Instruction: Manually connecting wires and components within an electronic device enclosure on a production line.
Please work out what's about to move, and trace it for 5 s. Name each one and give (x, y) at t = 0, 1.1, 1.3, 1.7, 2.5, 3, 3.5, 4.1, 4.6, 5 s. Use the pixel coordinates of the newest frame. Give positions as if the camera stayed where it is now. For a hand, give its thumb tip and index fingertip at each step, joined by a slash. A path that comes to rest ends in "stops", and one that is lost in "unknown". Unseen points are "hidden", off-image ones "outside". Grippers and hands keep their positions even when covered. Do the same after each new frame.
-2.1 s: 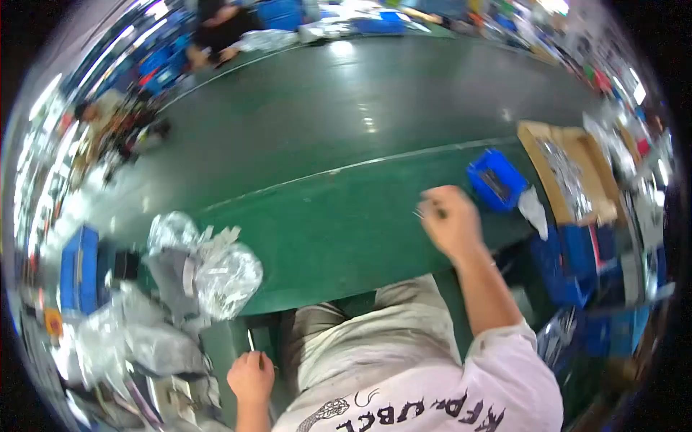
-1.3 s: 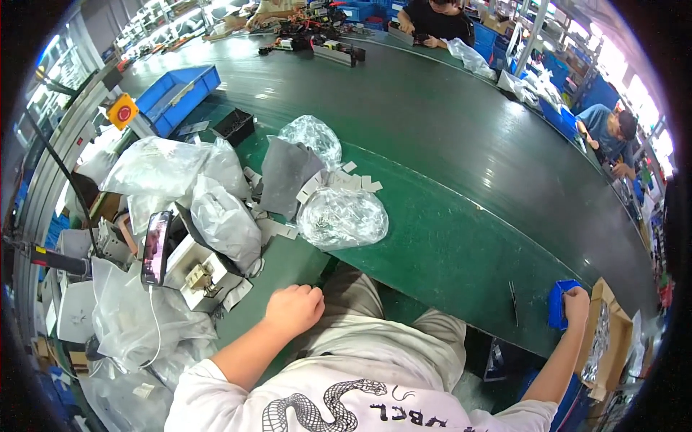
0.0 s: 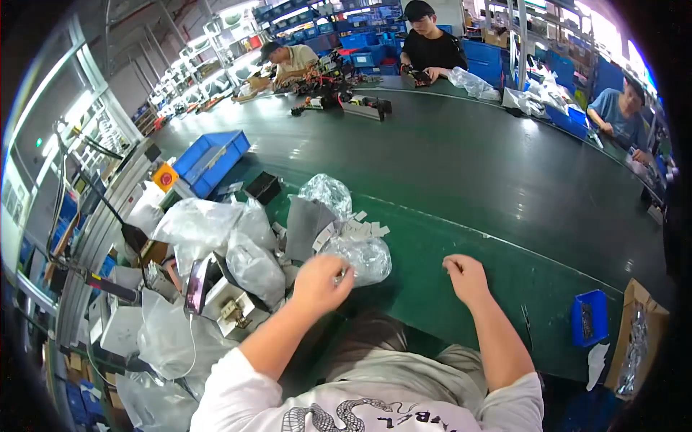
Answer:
open black power inverter with circuit board and loose end panels: hidden (400, 142) (402, 149) (436, 149) (452, 172) (448, 275) (441, 305) stops
left hand: (349, 275)/(346, 274) (358, 131)/(361, 142) (373, 140)/(372, 155) (427, 168)/(425, 165) (433, 188)/(433, 178) (428, 303)/(427, 292) (369, 298)/(363, 279) (406, 323)/(407, 257) (408, 323)/(428, 273) (409, 323)/(429, 274)
right hand: (449, 265)/(448, 264) (438, 286)/(440, 283) (439, 288)/(441, 285) unknown

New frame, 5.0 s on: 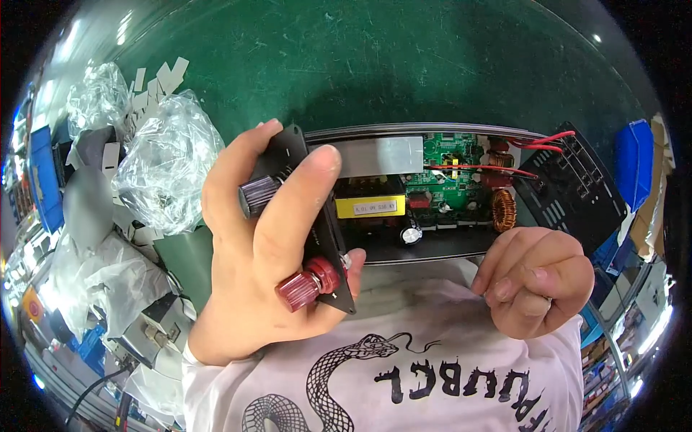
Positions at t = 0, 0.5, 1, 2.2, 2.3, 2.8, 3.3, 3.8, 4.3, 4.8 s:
open black power inverter with circuit board and loose end panels: (411, 194) (416, 193) (418, 192) (425, 182) (425, 182) (425, 182) (425, 182) (425, 182) (421, 166) (412, 152)
left hand: (336, 253)/(315, 142) (343, 246)/(330, 137) (347, 231)/(379, 144) (394, 323)/(401, 318) (400, 313)/(404, 292) (409, 294)/(413, 276) (402, 282)/(412, 273) (407, 244)/(414, 244) (405, 214)/(412, 209) (397, 219)/(414, 204)
right hand: (518, 308)/(520, 282) (524, 320)/(513, 269) (512, 312)/(512, 263) (418, 326)/(397, 330) (418, 321)/(400, 322) (416, 307)/(402, 290) (430, 285)/(438, 274) (456, 220)/(453, 212) (460, 210)/(465, 215) (462, 208)/(472, 210)

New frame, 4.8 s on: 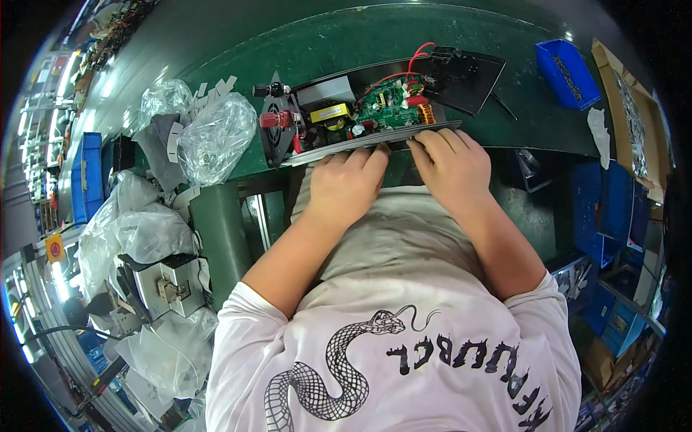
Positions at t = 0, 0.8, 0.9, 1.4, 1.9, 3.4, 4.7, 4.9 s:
open black power inverter with circuit board and loose end panels: (365, 110) (367, 103) (365, 101) (365, 113) (365, 115) (343, 68) stops
open black power inverter with circuit board and loose end panels: hidden hidden hidden hidden hidden outside (624, 76) (623, 83)
left hand: (373, 171)/(380, 152) (376, 154)/(380, 132) (374, 158)/(380, 135) (373, 169)/(383, 152) (377, 165)/(384, 144) (327, 211)/(330, 198) (326, 163)/(317, 146) (323, 167)/(315, 150)
right hand: (418, 148)/(421, 141) (417, 149)/(421, 125) (418, 150)/(420, 129) (432, 168)/(427, 145) (432, 162)/(426, 143) outside (597, 98)/(610, 107) (599, 104)/(604, 109)

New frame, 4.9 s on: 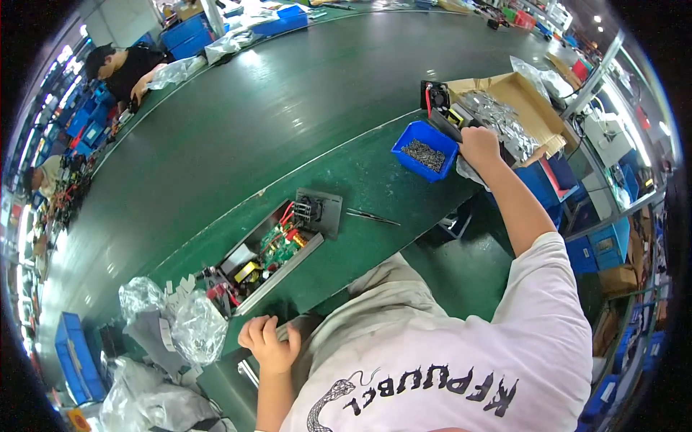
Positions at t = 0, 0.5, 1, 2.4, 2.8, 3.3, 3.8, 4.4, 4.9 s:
open black power inverter with circuit board and loose end panels: (268, 257) (268, 257) (268, 257) (268, 257) (268, 257) (268, 257) (268, 257) (272, 253) (276, 243)
open black power inverter with circuit board and loose end panels: (463, 125) (453, 140) stops
left hand: (285, 327)/(274, 319) (297, 357)/(289, 354) (222, 347)/(217, 346) (197, 336)/(194, 337) (191, 348)/(187, 349) (266, 351)/(266, 355) (304, 338)/(305, 348) (289, 335)/(284, 355) (291, 335)/(284, 355)
right hand: (462, 142)/(468, 141) (424, 151)/(426, 150) (431, 130)/(432, 124) (367, 257)/(371, 255) (363, 269)/(364, 264) (310, 341)/(295, 329) (308, 337)/(306, 333) (280, 289)/(280, 287) (277, 286)/(281, 284)

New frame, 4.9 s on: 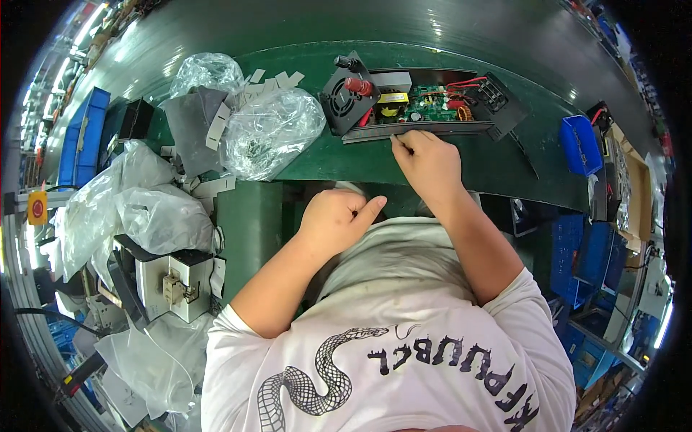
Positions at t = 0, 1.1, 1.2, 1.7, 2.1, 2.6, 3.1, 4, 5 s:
open black power inverter with circuit board and loose end panels: (418, 105) (421, 53) (421, 44) outside outside outside outside hidden hidden
open black power inverter with circuit board and loose end panels: (609, 167) (609, 167) (609, 167) (609, 167) (608, 160) (607, 161) (636, 162) (443, 153) (439, 158)
left hand: (380, 203)/(352, 220) (375, 203)/(350, 220) (373, 202)/(348, 220) (366, 211)/(344, 221) (379, 218)/(354, 229) (367, 232)/(344, 243) (357, 235)/(350, 229) (383, 174)/(370, 136) (384, 186)/(348, 147)
right hand: (396, 143)/(402, 144) (402, 75)/(402, 62) (403, 63)/(403, 50) (376, 38)/(376, 27) (594, 165)/(599, 170) (584, 164)/(591, 169) (607, 159)/(615, 171) (471, 199)/(485, 193) (480, 201)/(488, 198)

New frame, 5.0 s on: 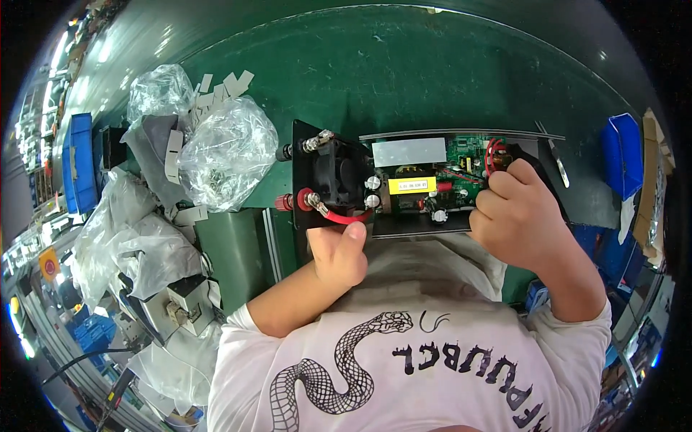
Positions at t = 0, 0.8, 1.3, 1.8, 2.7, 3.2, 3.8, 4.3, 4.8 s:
open black power inverter with circuit board and loose end panels: (430, 181) (430, 182) (429, 175) (428, 176) (438, 183) (439, 183) (442, 184) (441, 183) (444, 174)
left hand: (354, 226)/(315, 163) (356, 230)/(322, 161) (350, 220)/(312, 118) (349, 215)/(308, 120) (393, 266)/(338, 126) (410, 256)/(344, 126) (410, 233)/(360, 109) (309, 284)/(292, 280) (330, 270)/(301, 288)
right hand: (486, 227)/(496, 228) (487, 230)/(498, 228) (492, 234)/(501, 231) (493, 242)/(501, 233) (491, 245)/(497, 232) (488, 242)/(493, 232) (491, 245)/(492, 229) (488, 233)/(499, 229) (475, 191)/(477, 152)

